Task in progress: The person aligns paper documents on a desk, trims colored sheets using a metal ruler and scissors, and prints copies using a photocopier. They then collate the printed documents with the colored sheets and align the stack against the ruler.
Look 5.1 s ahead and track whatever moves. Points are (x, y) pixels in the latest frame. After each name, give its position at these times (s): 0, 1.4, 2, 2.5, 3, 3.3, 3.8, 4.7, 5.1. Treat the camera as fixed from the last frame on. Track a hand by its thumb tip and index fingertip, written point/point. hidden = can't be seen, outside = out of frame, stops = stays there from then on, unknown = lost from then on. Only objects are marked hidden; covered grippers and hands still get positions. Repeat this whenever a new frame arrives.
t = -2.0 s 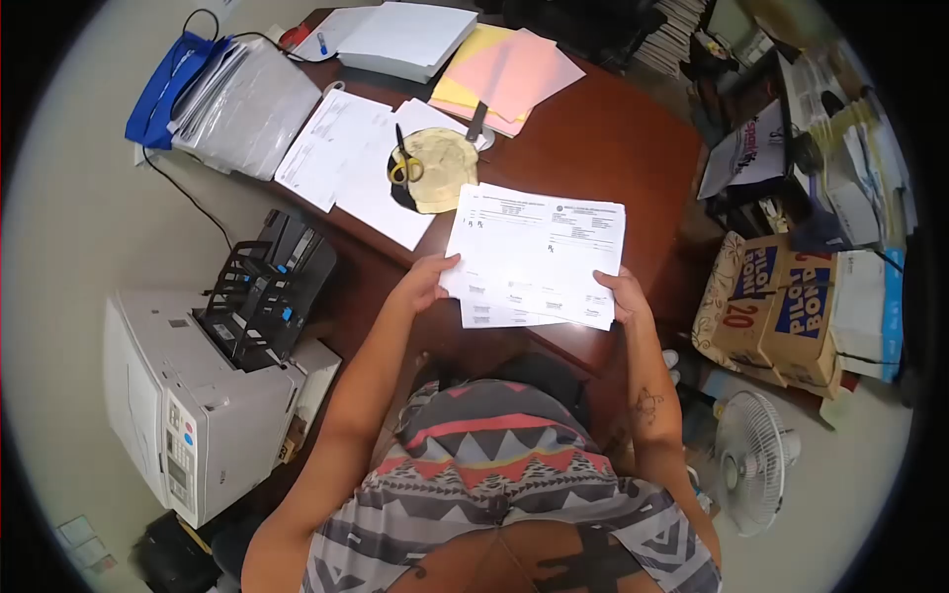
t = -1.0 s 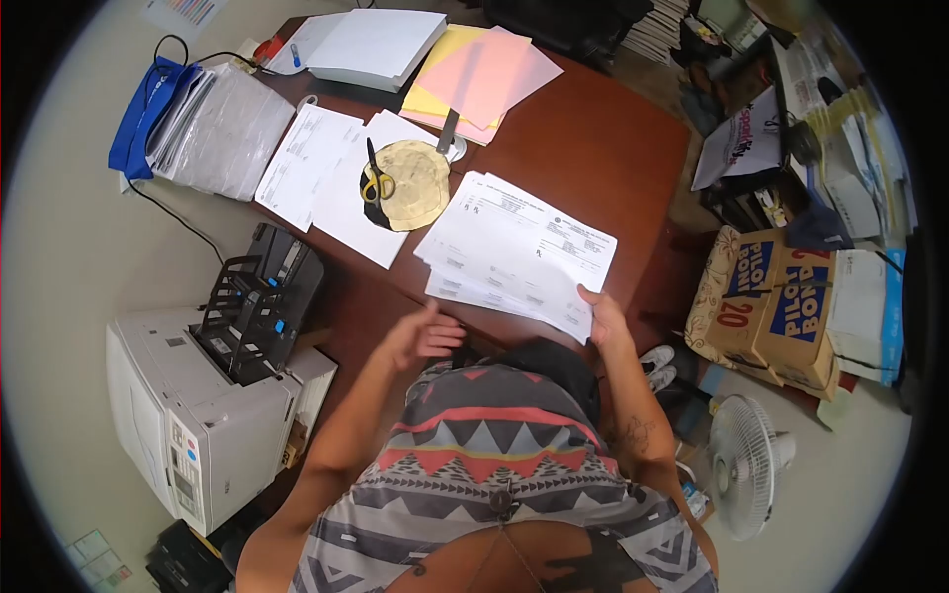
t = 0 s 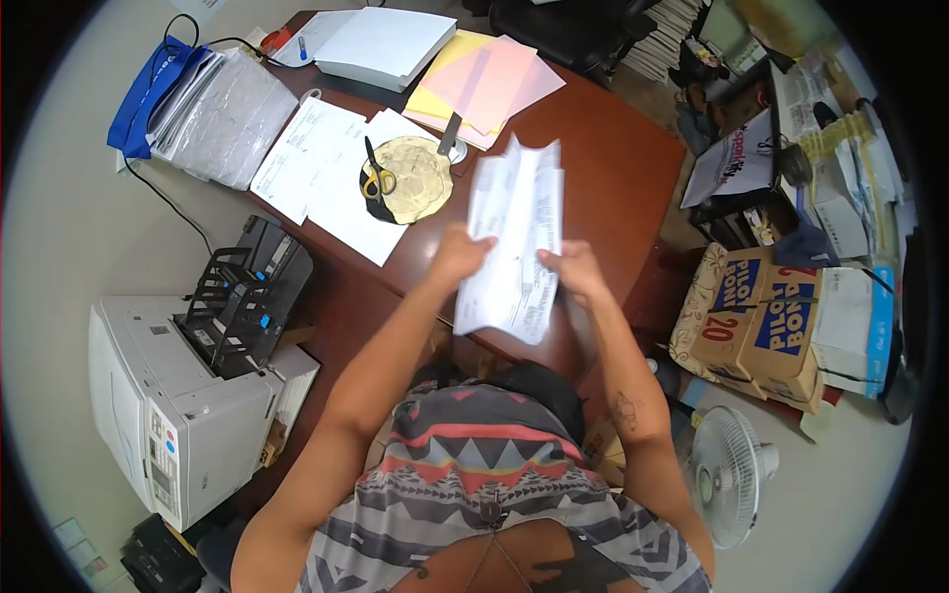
stack of printed white forms: (512, 240) (528, 245) (549, 259) (528, 284) (527, 299) (546, 252) (565, 241) (562, 238) (522, 283)
left hand: (488, 243)/(484, 233) (481, 233)/(459, 193) (509, 270)/(496, 227) (501, 261)/(501, 252) (499, 283)/(499, 280) (460, 243)/(473, 236) (509, 262)/(473, 190) (497, 233)/(474, 205) (454, 247)/(498, 248)
right hand: (543, 254)/(539, 252) (587, 244)/(606, 224) (583, 270)/(601, 250) (567, 276)/(565, 268) (558, 291)/(555, 290) (602, 283)/(594, 281) (610, 291)/(602, 281) (613, 270)/(618, 259) (569, 318)/(562, 295)

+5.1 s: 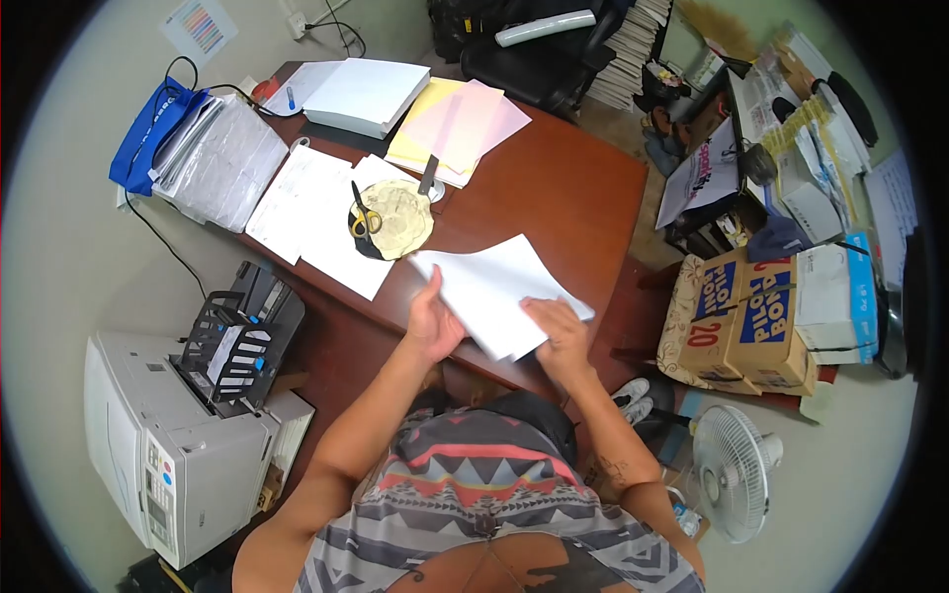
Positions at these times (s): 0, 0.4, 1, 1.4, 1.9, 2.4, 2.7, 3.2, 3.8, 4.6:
stack of printed white forms: (497, 294) (477, 320) (469, 309) (495, 310) (497, 266) (512, 290) (507, 271) (506, 297) (511, 285) (507, 278)
left hand: (435, 265)/(474, 266) (427, 336)/(434, 326) (422, 323)/(414, 304) (441, 310)/(442, 289) (445, 262)/(450, 251) (457, 290)/(442, 256) (465, 292)/(446, 251) (452, 288)/(450, 281) (444, 295)/(449, 268) (456, 282)/(446, 252)
right hand: (543, 322)/(534, 300) (550, 326)/(567, 317) (527, 323)/(527, 318) (541, 320)/(537, 311) (549, 290)/(545, 285) (568, 296)/(576, 280) (561, 294)/(574, 269) (559, 297)/(559, 288) (576, 315)/(578, 292) (555, 293)/(568, 273)

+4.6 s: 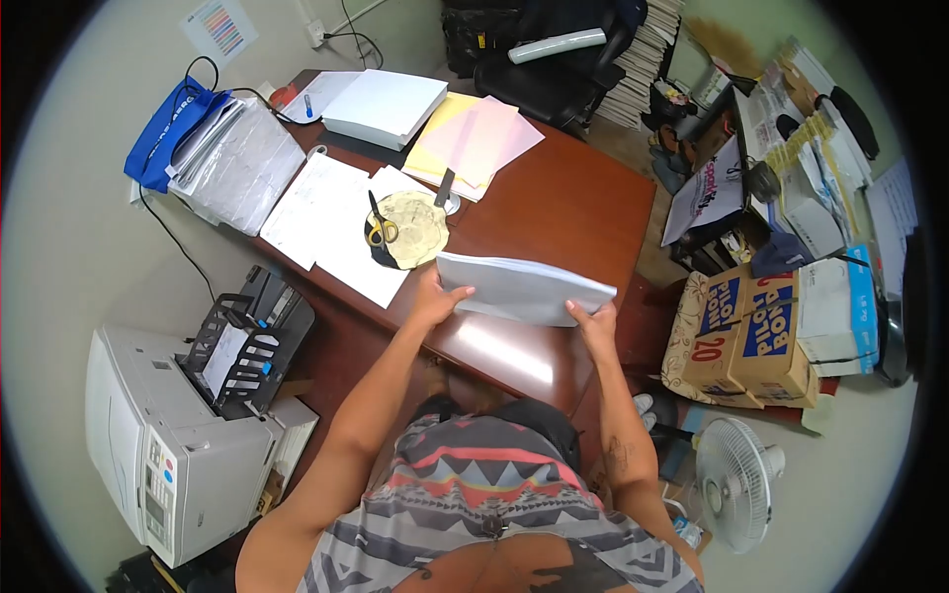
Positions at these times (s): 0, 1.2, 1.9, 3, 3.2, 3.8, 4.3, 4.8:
stack of printed white forms: (522, 289) (524, 304) (529, 297) (522, 281) (512, 308) (517, 299) (529, 285) (530, 287)
left hand: (473, 292)/(464, 262) (483, 291)/(486, 298) (477, 296)/(472, 257) (405, 272)/(468, 284) (459, 314)/(466, 313) (472, 317)/(475, 309) (481, 286)/(470, 266) (484, 284)/(477, 274)
right hand: (568, 304)/(580, 285) (569, 309)/(564, 306) (586, 312)/(596, 287) (576, 321)/(576, 308) (568, 343)/(565, 330) (562, 315)/(559, 309) (575, 303)/(583, 294) (580, 300)/(586, 293)

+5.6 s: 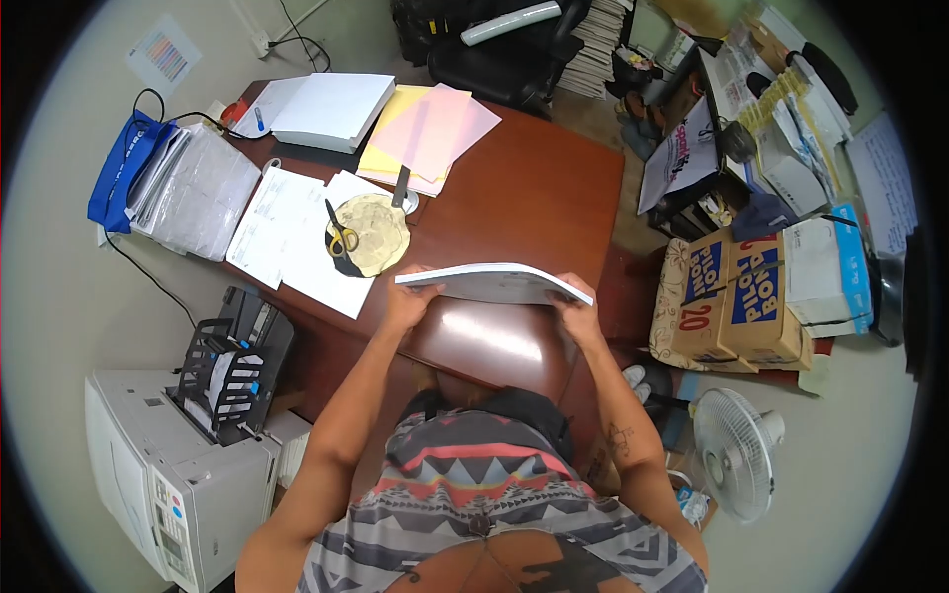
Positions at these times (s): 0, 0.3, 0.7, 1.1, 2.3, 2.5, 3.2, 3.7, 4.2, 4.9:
stack of printed white forms: (497, 283) (495, 272) (498, 273) (493, 269) (432, 228) stops
pink paper sheet: (436, 130) (436, 130) (436, 130) (436, 130) (336, 80) (343, 93) (349, 112) stops
metal ruler: (402, 184) (402, 184) (402, 184) (402, 184) (404, 125) (401, 123) (379, 144) (382, 147) (385, 141) (397, 151)
pale yellow paper sheets: (377, 154) (377, 154) (377, 154) (377, 154) (377, 154) (377, 154) (446, 146) (447, 150) (481, 126) (507, 276)
left hand: (443, 288)/(440, 279) (445, 286)/(442, 271) (455, 272)/(435, 266) (436, 265)/(412, 251) (396, 179)/(388, 176) (390, 172)/(382, 170) (353, 174)/(347, 180) (353, 180)/(348, 185) (366, 167)/(364, 173) (360, 209)/(347, 195)
right hand: (548, 294)/(550, 287) (551, 289)/(551, 278) (540, 285)/(551, 276) (557, 274)/(582, 256) (324, 106)/(320, 105) (319, 127)/(323, 122) (445, 97)/(460, 80) (444, 91)/(448, 88) (516, 88)/(521, 92) (562, 289)/(563, 293)

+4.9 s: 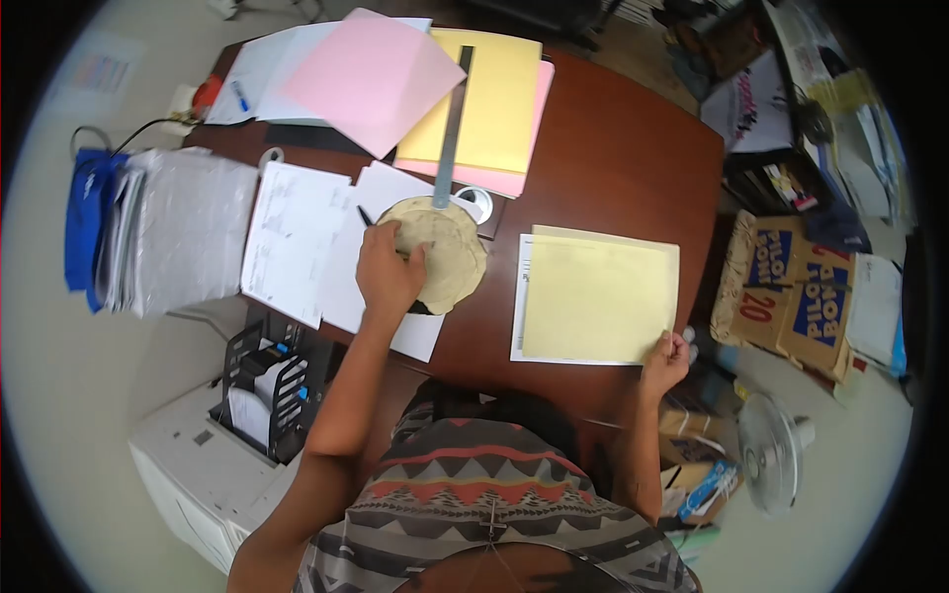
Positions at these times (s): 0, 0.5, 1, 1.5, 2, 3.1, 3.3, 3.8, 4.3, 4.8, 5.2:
stack of printed white forms: (522, 304) (522, 304) (522, 304) (522, 304) (522, 304) (522, 304) (529, 304) (549, 305) (550, 307) (579, 355) (587, 357)
pale yellow paper sheets: (601, 296) (601, 293) (601, 293) (601, 293) (601, 293) (601, 293) (600, 294) (598, 296) (601, 288) (621, 322) (624, 329)
yellow-handled scissors: (366, 219) (382, 249) (328, 300) (310, 69) (311, 86) stops
round beige slab: (437, 255) (432, 256) (396, 303) (355, 77) stops
blank white paper sheets: (348, 267) (348, 267) (348, 267) (348, 267) (406, 260) (435, 367) (632, 286) (714, 363) (700, 381) (671, 368) hidden
left hand: (423, 248)/(399, 228) (416, 275)/(376, 270) (360, 321)/(322, 305) (313, 93)/(290, 76) (336, 284)/(305, 255) (313, 449)/(304, 454) (452, 388)/(442, 384) (555, 352)/(512, 332) (556, 347)/(541, 330) (583, 378)/(579, 349) (589, 392)/(573, 361)
right hand: (668, 334)/(667, 335) (499, 286)/(519, 248) (405, 281)/(409, 258) (366, 72)/(377, 60) (439, 241)/(459, 198) (555, 354)/(552, 350) (724, 342)/(722, 337) (744, 420)/(741, 418) (735, 430)/(732, 430) (715, 383)/(711, 382) (694, 361)/(684, 354)

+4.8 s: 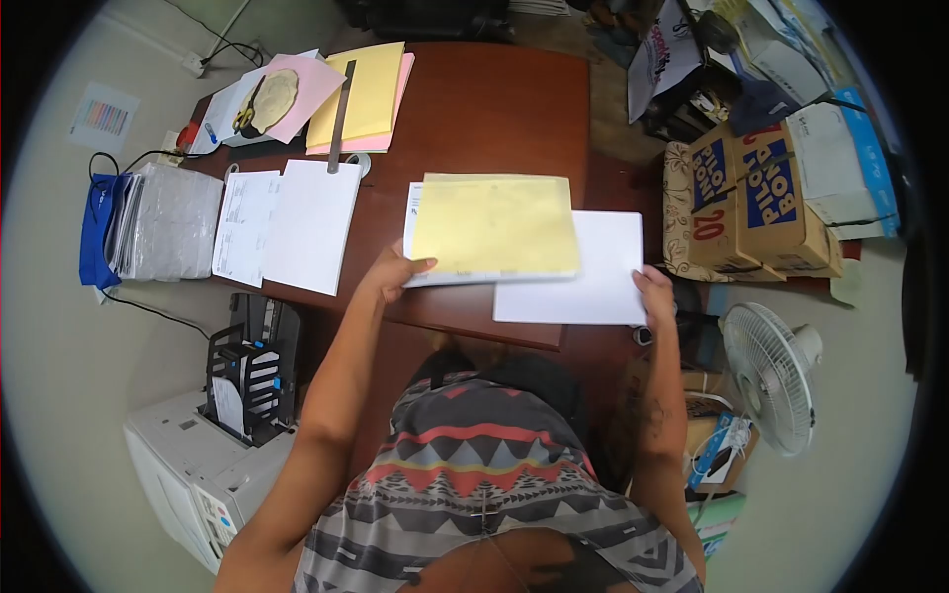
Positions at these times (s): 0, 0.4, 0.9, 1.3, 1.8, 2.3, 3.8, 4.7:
stack of printed white forms: (414, 230) (444, 245) (513, 339) (494, 144) (496, 203) (494, 221) (471, 220) (464, 201)
pale yellow paper sheets: (495, 225) (521, 247) (516, 277) (504, 205) (503, 238) (502, 247) (499, 282) (479, 261)
left hand: (437, 261)/(434, 241) (468, 291)/(449, 266) (451, 281)/(467, 297) (430, 242)/(429, 225) (433, 248)/(424, 231) (436, 251)/(428, 239) (438, 248)/(445, 254) (434, 279)/(426, 264)
right hand: (633, 272)/(629, 273) (590, 247)/(581, 247) (575, 295)/(568, 281) (565, 246)/(567, 225) (564, 250)/(575, 232) (563, 249)/(571, 240) (556, 247)/(547, 236) (547, 289)/(550, 251)

